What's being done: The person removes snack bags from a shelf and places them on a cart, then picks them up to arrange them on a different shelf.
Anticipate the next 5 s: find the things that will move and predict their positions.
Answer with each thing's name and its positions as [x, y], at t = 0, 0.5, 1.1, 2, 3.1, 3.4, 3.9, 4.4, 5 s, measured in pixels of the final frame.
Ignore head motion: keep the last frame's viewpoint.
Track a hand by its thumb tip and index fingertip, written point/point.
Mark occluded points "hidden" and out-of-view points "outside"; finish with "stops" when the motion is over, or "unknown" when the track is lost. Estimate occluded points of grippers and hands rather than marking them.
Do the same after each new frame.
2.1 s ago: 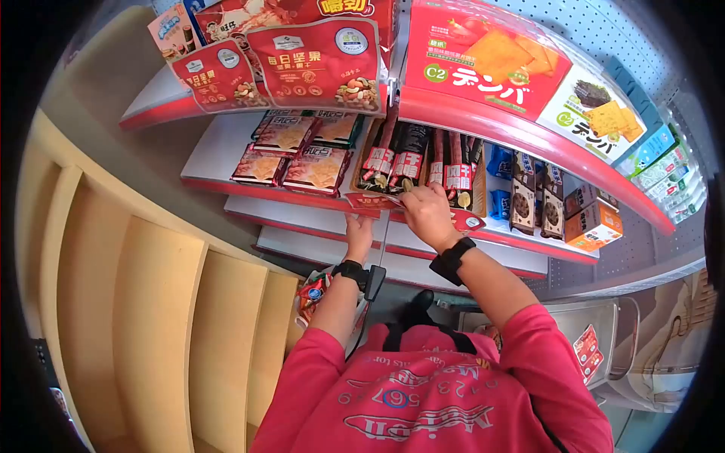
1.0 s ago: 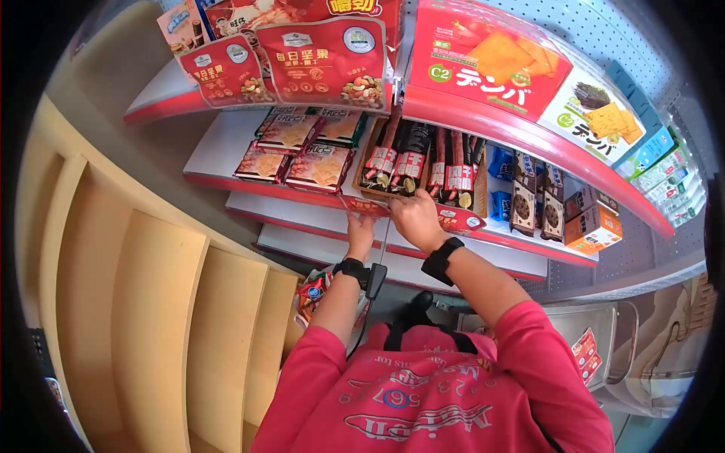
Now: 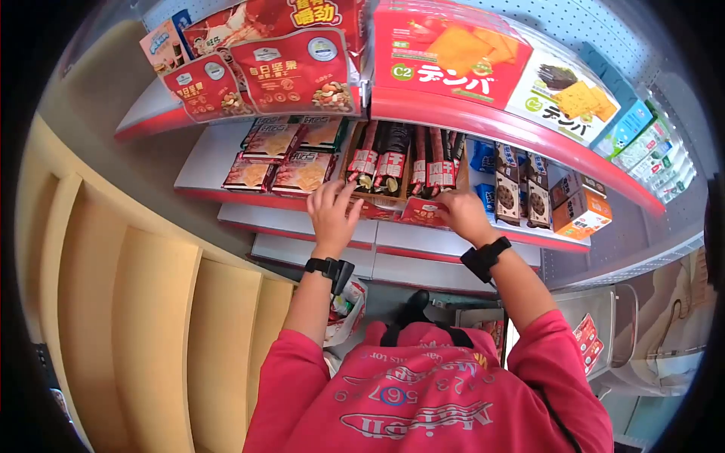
red mixed-nut snack bag: [585, 333] [585, 333] [585, 333] [585, 333] [597, 341] [590, 335] [597, 338] outside outside
red mixed-nut snack bag: [591, 350] [591, 350] [591, 350] [591, 350] [607, 355] [601, 351] [609, 348] outside outside
left hand: [355, 198]/[345, 183] [370, 198]/[364, 194] [373, 201]/[367, 196] [335, 255]/[327, 244] [453, 359]/[448, 355] [440, 395]/[432, 392] [413, 415]/[405, 411] outside/[438, 451] outside
right hand: [438, 212]/[442, 204] [430, 212]/[429, 211] [434, 209]/[431, 201] [545, 272]/[549, 270] [593, 357]/[604, 362] [584, 349]/[602, 345] [598, 351]/[615, 346] outside outside

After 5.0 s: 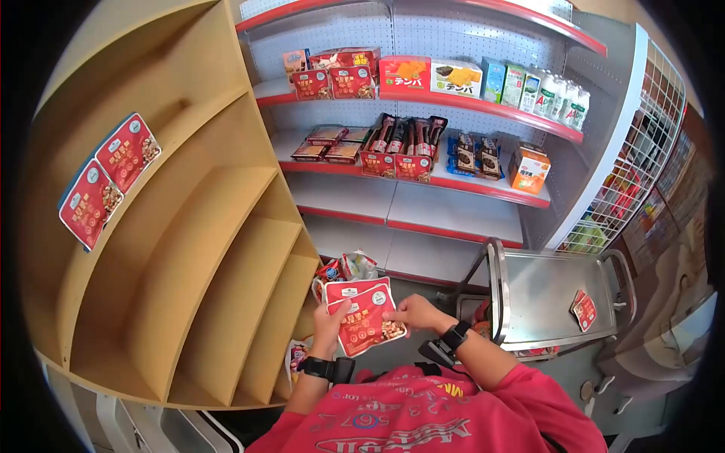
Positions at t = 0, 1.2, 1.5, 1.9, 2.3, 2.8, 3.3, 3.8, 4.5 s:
red mixed-nut snack bag: [369, 319] [428, 182] [418, 169] [390, 158] [398, 162] [401, 159] [403, 156] [395, 160] [363, 189]
red mixed-nut snack bag: [343, 299] [347, 216] [336, 183] [312, 169] [310, 160] [326, 140] [325, 146] [336, 156] [346, 171]
left hand: [348, 301]/[347, 297] [334, 234]/[333, 233] [327, 202]/[327, 202] [312, 189]/[312, 187] [306, 179]/[306, 178] [323, 159]/[323, 157] [324, 166]/[327, 162] [333, 171]/[336, 171] [329, 183]/[328, 175]
right hand: [383, 316]/[398, 326] [449, 191]/[451, 189] [440, 175]/[440, 173] [413, 162]/[414, 162] [418, 162]/[419, 164] unknown

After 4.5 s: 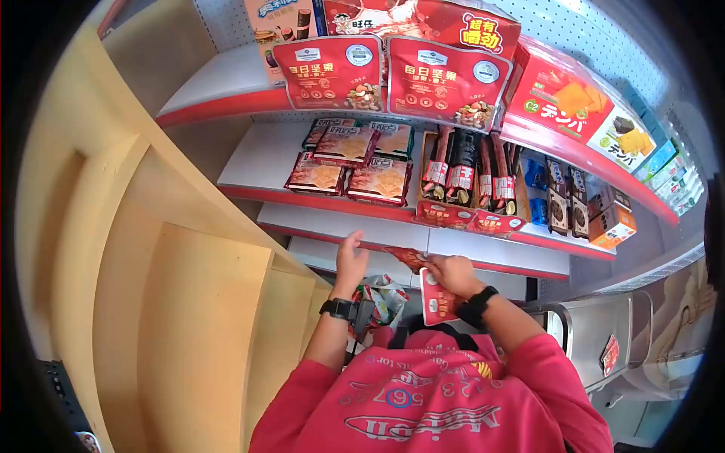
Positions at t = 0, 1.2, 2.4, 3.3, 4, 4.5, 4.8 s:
red mixed-nut snack bag: [439, 297] [477, 300] [483, 298] [480, 299] [485, 302] [486, 310] [505, 313]
red mixed-nut snack bag: [408, 258] [454, 257] [466, 257] [461, 258] [467, 260] [475, 264] [497, 269]
left hand: [364, 249]/[358, 230] [375, 212]/[345, 214] [349, 211]/[366, 209] [382, 213]/[349, 214] [382, 216]/[352, 215] [444, 223]/[456, 201] [446, 221]/[456, 198]
right hand: [426, 267]/[431, 265] [474, 268]/[477, 266] [482, 270]/[486, 267] [477, 271]/[481, 266] [484, 274]/[488, 273] [490, 281]/[492, 279] [510, 285]/[511, 284]

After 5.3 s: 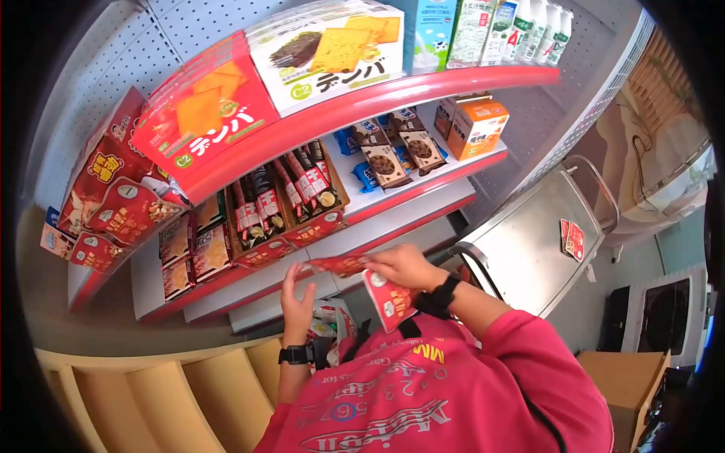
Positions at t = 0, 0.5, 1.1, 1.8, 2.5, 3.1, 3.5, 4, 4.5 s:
red mixed-nut snack bag: [390, 298] [360, 256] [264, 278] [286, 312] [297, 314] [574, 152] [576, 72] [563, 60] [520, 137]
red mixed-nut snack bag: [341, 265] [259, 312] [277, 342] [285, 353] [292, 359] [334, 302] [372, 286] [390, 269] [513, 203]
left hand: [313, 283]/[294, 263] [233, 311]/[241, 302] [244, 314]/[240, 298] [266, 325]/[267, 334] [279, 329]/[275, 328] [310, 267]/[307, 263] [347, 249]/[343, 243] [361, 229]/[360, 227] [513, 166]/[508, 155]
right hand: [371, 265]/[367, 258] [360, 216]/[367, 227] [289, 241]/[282, 252] [295, 322]/[291, 312] [307, 328]/[301, 314] [568, 155]/[570, 153] [592, 83]/[588, 73] [577, 66]/[572, 56] [548, 136]/[547, 126]

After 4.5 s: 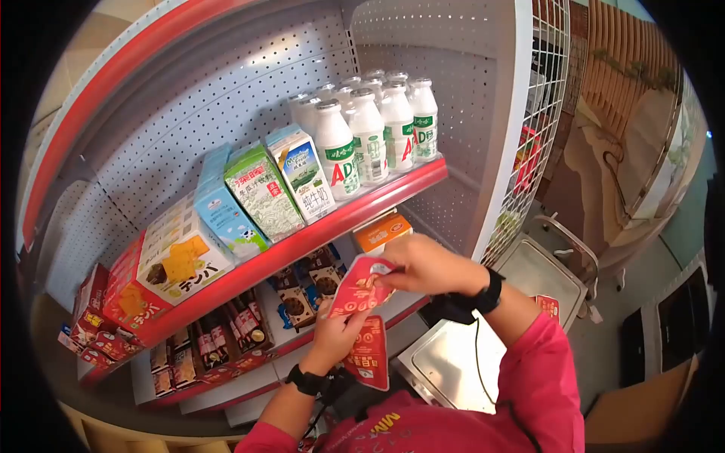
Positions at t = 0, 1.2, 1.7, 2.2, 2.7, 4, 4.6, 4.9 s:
red mixed-nut snack bag: [362, 288] [437, 273] [465, 270] [462, 180] [476, 173] [432, 158] [452, 151] [448, 156]
red mixed-nut snack bag: [368, 352] [389, 333] [397, 272] [392, 281] [408, 267] [408, 270] [399, 271] [400, 274]
left hand: [367, 314]/[364, 302] [395, 298]/[388, 283] [381, 234]/[367, 199] [379, 246]/[369, 204] [395, 229]/[377, 196] [398, 232]/[384, 208] [391, 227]/[379, 197] [392, 229]/[380, 190]
right hand: [387, 282]/[387, 268] [432, 294]/[433, 278] [457, 288]/[464, 271] [429, 206]/[442, 174] [443, 202]/[451, 173] [420, 175]/[414, 164] [435, 148]/[438, 128] [434, 152]/[458, 129]

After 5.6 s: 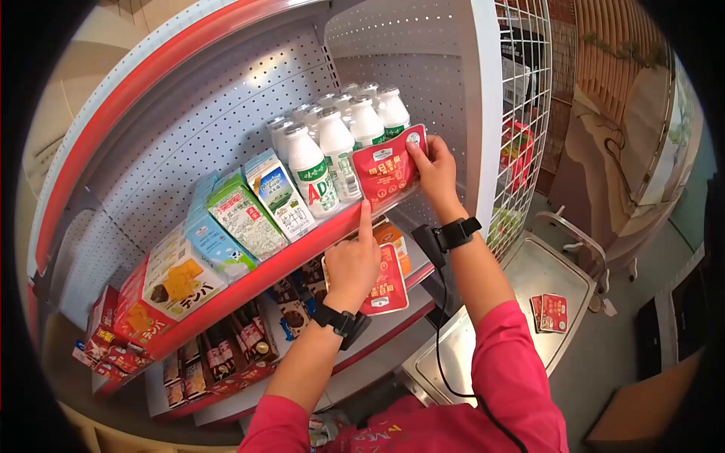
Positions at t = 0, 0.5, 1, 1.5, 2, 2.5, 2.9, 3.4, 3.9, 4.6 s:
red mixed-nut snack bag: [390, 166] [369, 172] [369, 172] [369, 172] [369, 172] [369, 172] [369, 172] [394, 165] [399, 163] [399, 168]
red mixed-nut snack bag: [381, 281] [379, 284] [372, 261] [443, 162] [334, 200] [321, 217] [323, 206] [340, 198] [343, 196] [329, 203]
left hand: [369, 242]/[362, 203] [368, 239]/[355, 239] [359, 258]/[351, 247] [354, 263]/[337, 230] [348, 257]/[339, 234] [352, 260]/[339, 236] [349, 257]/[337, 231] [311, 204]/[304, 172] [313, 197]/[310, 199] [298, 216]/[281, 202]
right hand: [409, 144]/[415, 146] [421, 198]/[425, 181] [396, 237]/[396, 215] [439, 183]/[443, 166] [365, 205]/[355, 175] [346, 202]/[328, 190] [357, 203]/[338, 167] [421, 165]/[425, 152] [428, 159]/[429, 149] [388, 203]/[387, 187]

